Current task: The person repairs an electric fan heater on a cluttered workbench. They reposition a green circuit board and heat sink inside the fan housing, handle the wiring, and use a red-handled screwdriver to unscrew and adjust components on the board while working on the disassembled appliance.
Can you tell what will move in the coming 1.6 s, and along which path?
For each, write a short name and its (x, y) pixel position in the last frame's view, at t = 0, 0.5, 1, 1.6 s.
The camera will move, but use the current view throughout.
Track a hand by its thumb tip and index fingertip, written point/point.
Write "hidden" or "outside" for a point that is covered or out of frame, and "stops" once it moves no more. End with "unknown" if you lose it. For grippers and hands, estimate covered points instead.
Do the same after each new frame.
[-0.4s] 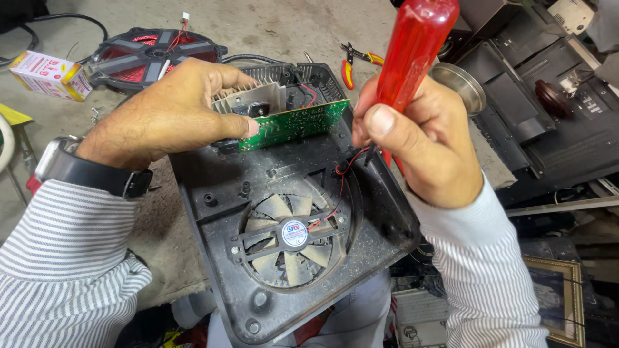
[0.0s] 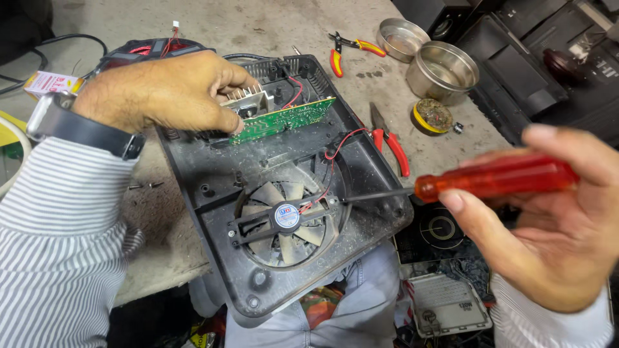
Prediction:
red-handled screwdriver: (455, 184) (405, 240) (372, 222) (319, 192)
green circuit board with heat sink: (274, 116) (271, 115) (262, 104) (263, 104)
left hand: (240, 129)/(263, 99) (244, 129)/(251, 120) (233, 118)/(259, 94) (236, 120)/(260, 95)
right hand: (459, 204)/(521, 140) (436, 284)/(442, 242) (393, 259)/(411, 236) (335, 221)/(347, 196)

